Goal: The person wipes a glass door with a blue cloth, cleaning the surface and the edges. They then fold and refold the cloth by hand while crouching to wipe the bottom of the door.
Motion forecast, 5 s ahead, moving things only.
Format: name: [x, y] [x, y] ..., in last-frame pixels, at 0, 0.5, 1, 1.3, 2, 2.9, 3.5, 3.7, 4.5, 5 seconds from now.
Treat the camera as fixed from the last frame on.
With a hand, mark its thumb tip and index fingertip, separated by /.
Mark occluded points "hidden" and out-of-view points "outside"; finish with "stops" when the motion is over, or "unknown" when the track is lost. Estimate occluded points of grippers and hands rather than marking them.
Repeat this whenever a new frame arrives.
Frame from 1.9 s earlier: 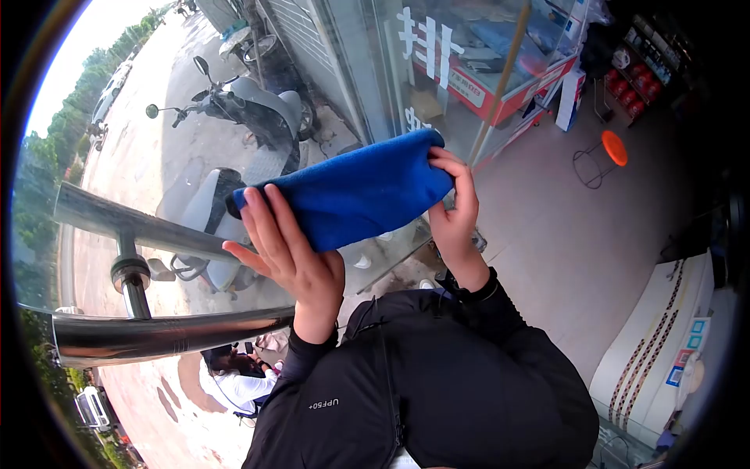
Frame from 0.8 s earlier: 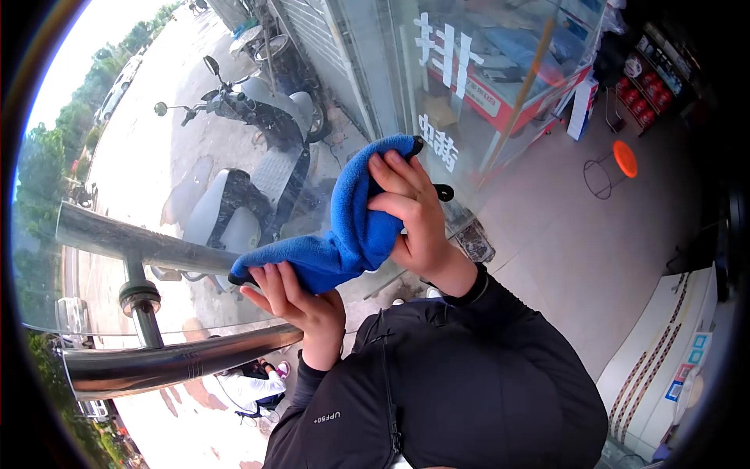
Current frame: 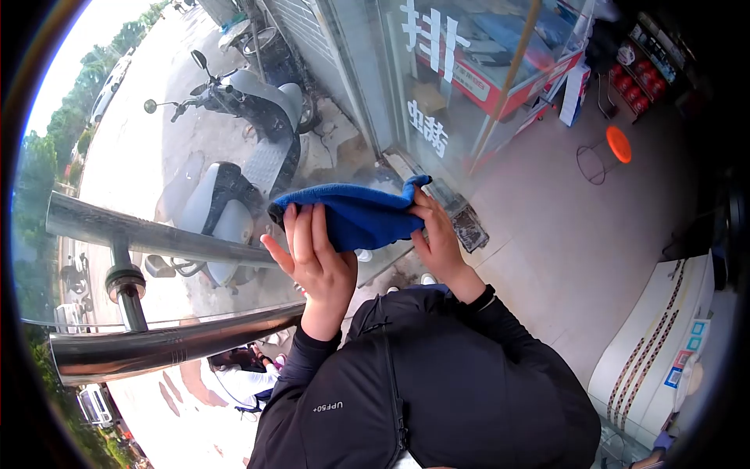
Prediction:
blue cloth with black trim: [355, 215] [389, 213] [402, 207] [427, 199] [443, 190] [466, 156] [456, 190] [427, 212] [424, 197] [418, 211]
left hand: [322, 233]/[310, 200] [360, 230]/[365, 192] [377, 220]/[381, 190] [398, 219]/[413, 198] [397, 220]/[408, 202] [429, 192]/[442, 176] [456, 199]/[459, 185] [424, 227]/[428, 210] [392, 243]/[397, 231] [387, 245]/[397, 231]
right hand: [416, 225]/[412, 208] [416, 230]/[414, 206] [426, 228]/[440, 185] [445, 206]/[466, 175] [462, 182]/[487, 148] [481, 147]/[513, 123] [452, 185]/[462, 177] [423, 208]/[422, 201] [438, 192]/[465, 160] [418, 203]/[453, 186]

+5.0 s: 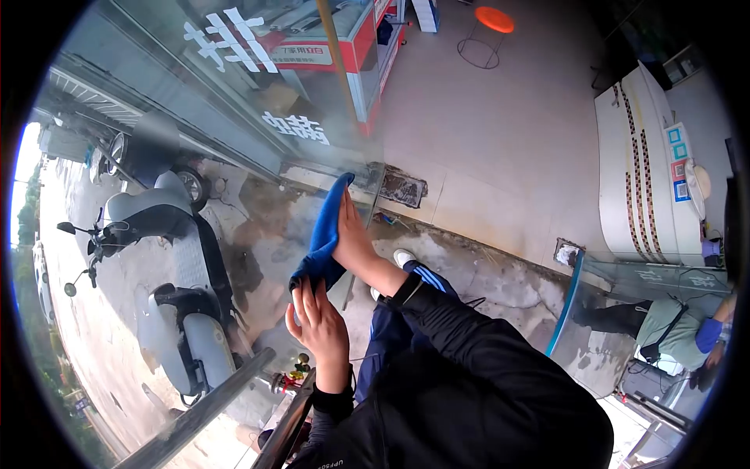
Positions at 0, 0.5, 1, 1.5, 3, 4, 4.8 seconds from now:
blue cloth with black trim: [325, 238] [329, 233] [343, 227] [347, 215] [345, 249] [356, 236] [366, 204]
left hand: [318, 297]/[316, 277] [321, 276]/[319, 264] [336, 257]/[335, 250] [344, 241]/[344, 232] [345, 264]/[337, 261] [350, 256]/[343, 246] [368, 224]/[364, 215]
right hand: [321, 226]/[343, 182] [337, 215]/[353, 174] [354, 210]/[359, 181] [361, 192]/[370, 174] [347, 245]/[341, 239] [363, 220]/[367, 201] [371, 191]/[378, 175]

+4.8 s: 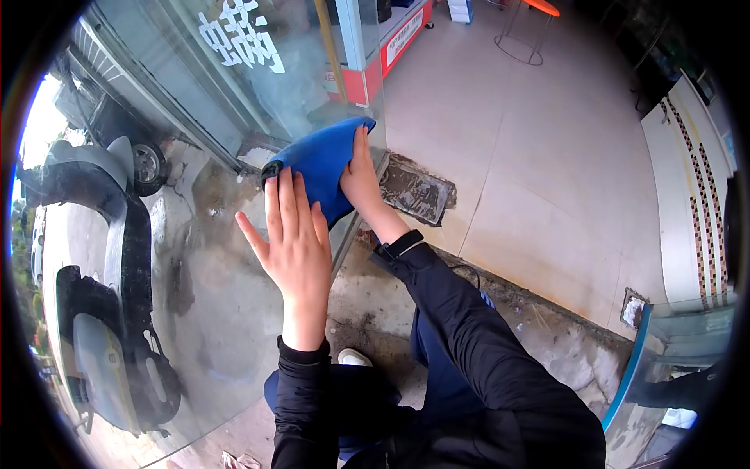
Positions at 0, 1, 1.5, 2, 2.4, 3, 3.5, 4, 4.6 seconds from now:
blue cloth with black trim: [321, 166] [291, 250] [206, 260] [205, 249] [208, 266] [139, 226] [235, 161] [170, 194] [305, 109]
left hand: [309, 203]/[297, 174] [274, 260]/[251, 230] [185, 285]/[131, 287] [199, 273]/[143, 272] [209, 277]/[157, 283] [211, 269]/[156, 290] [235, 241]/[189, 225] [238, 247]/[187, 237] [303, 201]/[282, 155]
right hand: [346, 157]/[362, 120] [311, 262]/[324, 221] [265, 243]/[249, 177] [268, 225]/[253, 165] [241, 261]/[220, 210] [153, 279]/[101, 244] [291, 101]/[288, 27] [174, 210]/[110, 170] [333, 39]/outside

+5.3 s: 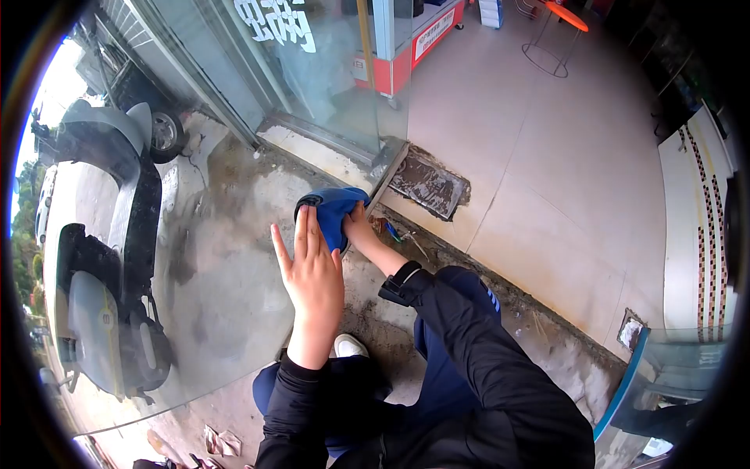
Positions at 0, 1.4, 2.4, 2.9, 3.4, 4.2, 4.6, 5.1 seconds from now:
blue cloth with black trim: [334, 213] [324, 252] [318, 275] [311, 285] [313, 286] [317, 259] [318, 271] [322, 259]
left hand: [335, 250]/[315, 218] [336, 283]/[311, 253] [323, 307]/[303, 277] [325, 309]/[300, 285] [323, 311]/[299, 289] [329, 288]/[305, 263] [326, 298]/[304, 271] [330, 293]/[309, 265]
right hand: [341, 207]/[358, 191] [311, 270]/[318, 243] [320, 277]/[330, 245] [309, 297]/[314, 267] [315, 291]/[327, 261] [325, 273]/[331, 237] [327, 267]/[339, 242] [330, 259]/[343, 228]

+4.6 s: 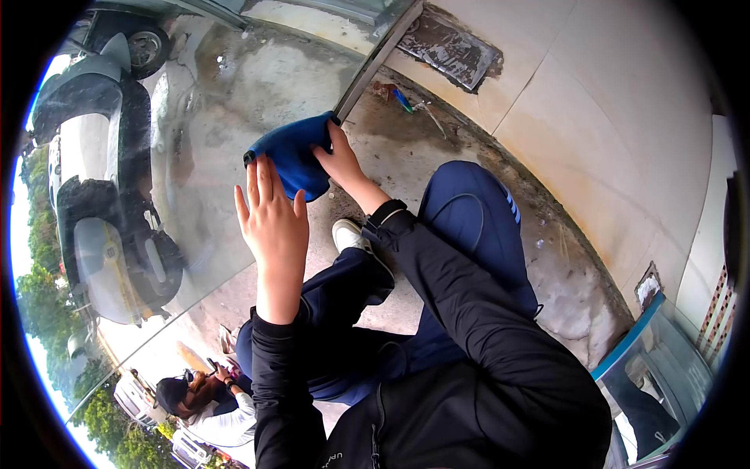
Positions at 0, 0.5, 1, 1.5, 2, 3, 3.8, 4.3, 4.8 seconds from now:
blue cloth with black trim: [294, 152] [297, 137] [209, 155] [138, 249] [173, 167] [336, 72] [305, 118] [323, 99] [321, 116]
left hand: [297, 187]/[265, 157] [301, 181]/[271, 148] [200, 191]/[157, 172] [102, 280]/[65, 296] [142, 200]/[91, 194] [324, 109]/[307, 65] [315, 141]/[286, 108] unknown
right hand: [312, 145]/[328, 114] [313, 136]/[330, 97] [244, 155]/[242, 105] [227, 245]/[192, 200] [241, 166]/[250, 96] [354, 74]/[383, 42] [312, 176]/[313, 139] [343, 113]/[360, 76] [338, 118]/[349, 91]

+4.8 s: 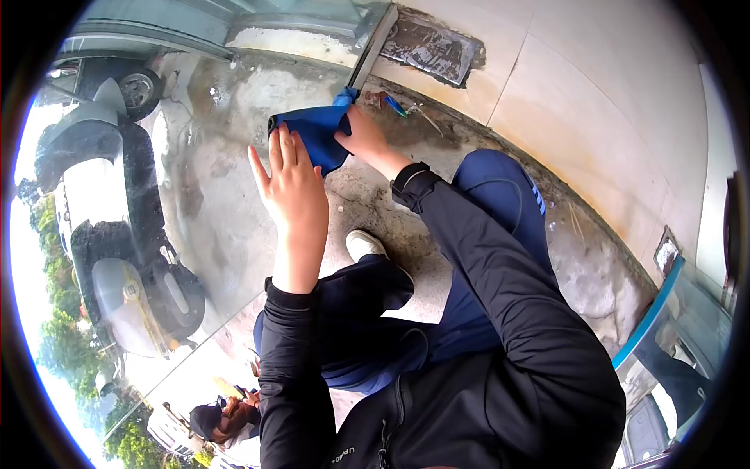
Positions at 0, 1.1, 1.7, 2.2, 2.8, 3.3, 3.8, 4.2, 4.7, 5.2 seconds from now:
blue cloth with black trim: [316, 134] [334, 120] [301, 179] [250, 137] [196, 200] [285, 116] [233, 116] [250, 114] [193, 175] [180, 291]
left hand: [310, 162]/[291, 133] [328, 177]/[327, 152] [280, 209]/[280, 204] [219, 204]/[229, 178] [146, 262]/[138, 226] [245, 160]/[245, 132] [224, 164]/[202, 148] [232, 158]/[213, 137] [173, 205]/[139, 205] [149, 309]/[126, 348]
right hand: [335, 133]/[341, 105] [350, 113]/[350, 97] [318, 176]/[318, 163] [303, 109]/[307, 89] [264, 171]/[252, 120] [323, 109]/[331, 59] [259, 143]/[213, 99] [270, 129]/[242, 69] [238, 152]/[208, 91] [223, 257]/[190, 242]

